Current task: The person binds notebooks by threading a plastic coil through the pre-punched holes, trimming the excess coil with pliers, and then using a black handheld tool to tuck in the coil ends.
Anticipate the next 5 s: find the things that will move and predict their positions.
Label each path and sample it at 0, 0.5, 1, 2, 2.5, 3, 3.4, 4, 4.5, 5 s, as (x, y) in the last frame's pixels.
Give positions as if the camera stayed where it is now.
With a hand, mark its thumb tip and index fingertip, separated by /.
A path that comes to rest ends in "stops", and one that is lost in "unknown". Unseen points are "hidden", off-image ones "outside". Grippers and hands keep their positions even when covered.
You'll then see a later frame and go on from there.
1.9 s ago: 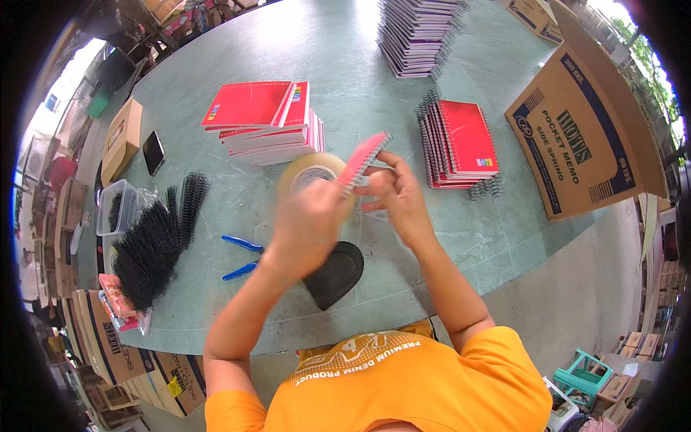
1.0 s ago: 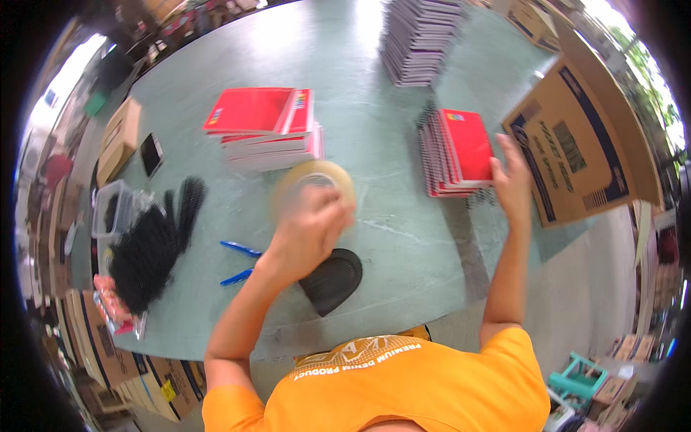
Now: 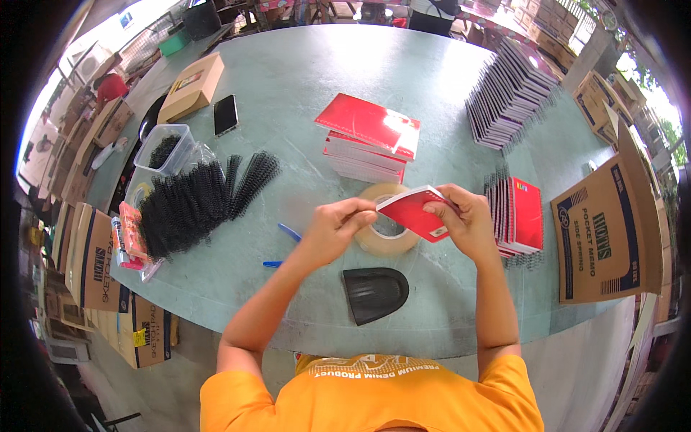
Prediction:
red notebook: (419, 211) (378, 198) (376, 203) (373, 205) (373, 204) (369, 208) (380, 206) (402, 206) (405, 204) (412, 208)
black spiral coil: hidden hidden hidden hidden (347, 195) (354, 192) (347, 194) (319, 198) hidden hidden
black rounded handheld tool: (375, 294) (375, 294) (375, 294) (375, 294) (375, 294) (375, 294) (375, 294) (361, 230) (362, 215) (381, 204)
left hand: (369, 217)/(370, 211) (259, 194)/(249, 192) (258, 206)/(249, 201) (352, 232)/(359, 204) (347, 203)/(345, 191) (349, 195)/(350, 183) (354, 199)/(344, 179) (348, 234)/(353, 197) (342, 200)/(354, 170) (360, 194)/(372, 168)
right hand: (424, 208)/(423, 195) (382, 203)/(392, 195) (382, 208)/(392, 196) (375, 197)/(378, 190) (379, 200)/(375, 190) (382, 203)/(370, 191) (367, 193)/(365, 186) (410, 211)/(411, 200) (403, 211)/(400, 197) (399, 216)/(395, 199)

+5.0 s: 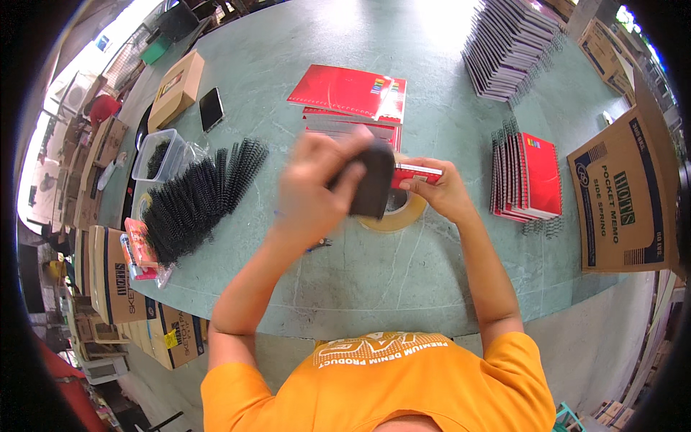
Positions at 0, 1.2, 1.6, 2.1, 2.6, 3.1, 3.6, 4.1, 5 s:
red notebook: (412, 175) (381, 179) (381, 177) (355, 177) (408, 192) (558, 162) (540, 165) (542, 172) (542, 172)
red notebook: (339, 91) (339, 91) (339, 91) (339, 91) (339, 91) (339, 91) (339, 91) (339, 91) (390, 176)
black spiral coil: hidden (375, 169) (359, 165) (355, 170) (399, 189) (543, 166) (522, 166) stops
black rounded handheld tool: (369, 179) (399, 266) stops
left hand: (349, 169)/(356, 138) (405, 231)/(412, 209) (415, 185)/(421, 170) (426, 190)/(429, 178) (406, 191)/(408, 179) (473, 310)/(488, 287) unknown
right hand: (400, 185)/(394, 167) (402, 181)/(393, 164) (409, 188)/(405, 183) (414, 189)/(409, 186) (413, 197)/(409, 184) (547, 200)/(548, 179) (524, 206)/(533, 186) (401, 139)/(398, 117) (397, 185)/(403, 171)

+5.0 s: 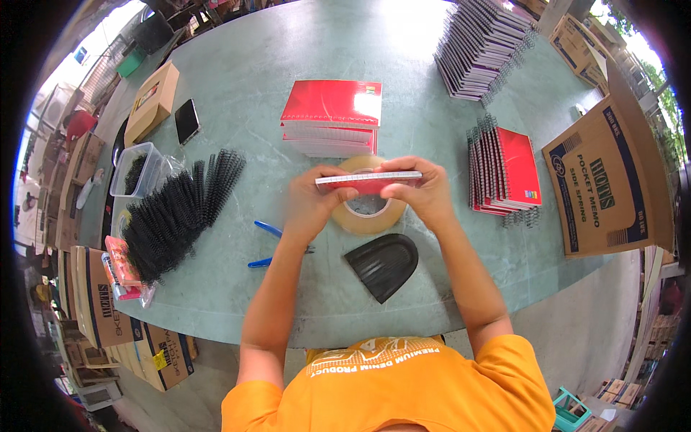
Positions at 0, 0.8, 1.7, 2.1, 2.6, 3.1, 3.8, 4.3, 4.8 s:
red notebook: (367, 181) (374, 171) (364, 176) (359, 177) (366, 176) (371, 173) (372, 173) (370, 174) (377, 171)
black spiral coil: hidden hidden (268, 204) (309, 187) (310, 183) (285, 183) (308, 170) (311, 168) (288, 164)
blue-handled pliers: (279, 245) (279, 245) (279, 245) (279, 245) (279, 245) (290, 249) (301, 180) (307, 180) (312, 233)
left hand: (358, 196)/(349, 179) (241, 192)/(231, 193) (269, 181)/(281, 177) (319, 182)/(321, 184) (317, 185)/(311, 178) (277, 264)/(292, 231) (286, 200)/(279, 183) (279, 201)/(275, 188) (321, 218)/(307, 192)
right hand: (374, 189)/(379, 175) (366, 174)/(370, 165) (357, 181)/(362, 173) (354, 175)/(343, 166) (346, 183)/(345, 178) (330, 180)/(338, 171) (330, 177)/(336, 168) (331, 176)/(337, 169) (327, 174)/(328, 162)

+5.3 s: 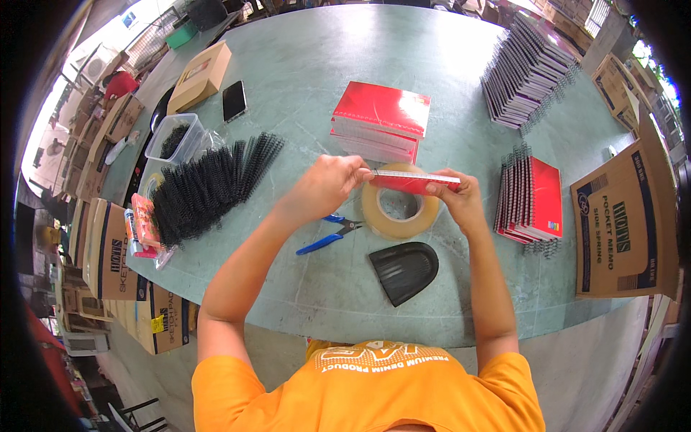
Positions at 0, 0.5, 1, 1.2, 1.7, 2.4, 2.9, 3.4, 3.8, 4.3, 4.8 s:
red notebook: (413, 183) (416, 183) (419, 187) (414, 185) (421, 186) (428, 191) (421, 190) (425, 194) (385, 183) (417, 191) (483, 187)
black spiral coil: (362, 171) (343, 175) (305, 174) (325, 159) (365, 166) (345, 169) (389, 177) (393, 182) (380, 175) (395, 179) (508, 202)
black rounded handheld tool: (404, 271) (404, 271) (373, 209) (376, 210) (389, 209) (405, 220) (400, 276) stops
left hand: (369, 180)/(358, 170) (397, 229)/(390, 209) (370, 221)/(378, 192) (357, 184)/(371, 162) (373, 175)/(382, 156) (402, 180)/(411, 165) (416, 208)/(422, 189) (423, 194)/(427, 181) (440, 200)/(448, 193) (413, 203)/(427, 181) (463, 254)/(473, 229)
right hand: (424, 188)/(424, 180) (424, 187)/(421, 176) (416, 190)/(415, 174) (415, 191)/(413, 177) (415, 199)/(412, 181) (413, 200)/(405, 180) (418, 195)/(411, 177) (424, 205)/(421, 193) (427, 204)/(425, 195) (427, 203)/(425, 189) (476, 198)/(478, 180)

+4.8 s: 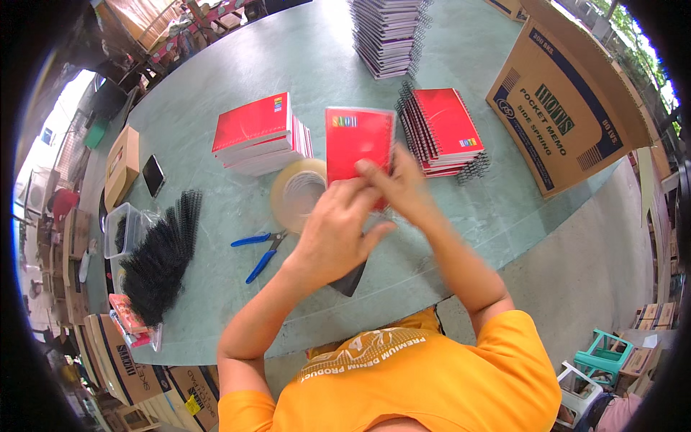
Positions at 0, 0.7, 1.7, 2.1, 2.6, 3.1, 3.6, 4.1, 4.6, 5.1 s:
red notebook: (358, 146) (445, 121) stops
red notebook: (252, 123) (252, 123) (316, 183) (312, 176) (293, 186) (313, 181) (313, 179) (312, 182) (304, 189) (320, 178)
black spiral coil: (391, 146) (426, 125) stops
black spiral coil: hidden hidden hidden (218, 208) (189, 245) (256, 209) (255, 209) (256, 192) (229, 211) (230, 200)
black rounded handheld tool: (350, 278) (350, 278) (350, 278) (350, 278) (350, 278) (350, 278) (350, 278) (350, 278) (339, 273) (258, 214)
left hand: (374, 216)/(369, 189) (343, 199)/(343, 186) (226, 208)/(218, 201) (220, 224)/(208, 223) (171, 229)/(171, 225) (259, 214)/(259, 201) (261, 205)/(260, 202) (254, 203)/(250, 203) (333, 265)/(327, 230) (250, 211)/(244, 186)
right hand: (358, 159)/(362, 141) (464, 115)/(463, 100) (324, 184)/(318, 178) (316, 177)/(305, 165) (283, 188)/(281, 178) (282, 197)/(294, 187) (275, 195)/(282, 188) (272, 189)/(272, 180) (297, 180)/(293, 167) (314, 188)/(307, 174)

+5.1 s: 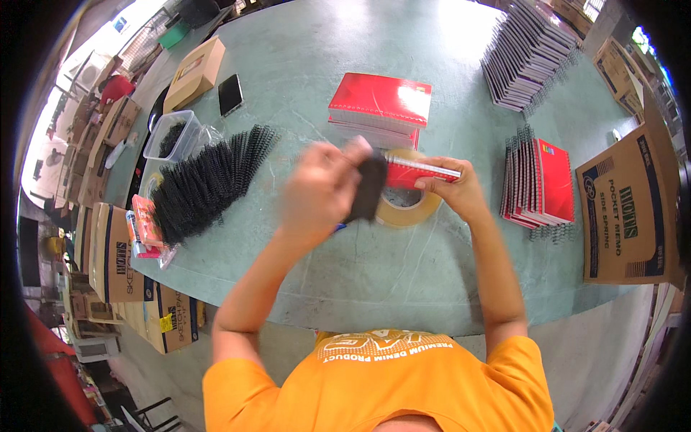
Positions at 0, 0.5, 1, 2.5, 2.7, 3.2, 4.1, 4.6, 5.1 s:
red notebook: (416, 173) (422, 176) (431, 176) (403, 172) (384, 177) (424, 187) (555, 177) stops
red notebook: (381, 99) (381, 99) (381, 99) (381, 99) (381, 99) (381, 99) (381, 99) (385, 99) (389, 87)
black spiral coil: (324, 154) hidden hidden (394, 165) (388, 171) (432, 169) (574, 184) stops
black rounded handheld tool: (366, 188) (380, 167) (398, 166) (407, 263) stops
left hand: (350, 178)/(360, 151) (371, 173)/(385, 148) (389, 171)/(404, 146) (446, 187)/(448, 171) (450, 192)/(453, 185) (387, 183)/(388, 171) (439, 251)/(447, 235) (350, 118)/(354, 97) (351, 104)/(355, 95)
right hand: (417, 184)/(413, 166) (417, 186)/(409, 166) (420, 186)/(407, 164) (437, 190)/(435, 183) (438, 195)/(437, 186) (447, 184)/(456, 166) (533, 194)/(540, 159) (512, 180)/(516, 147) (436, 105)/(434, 74)

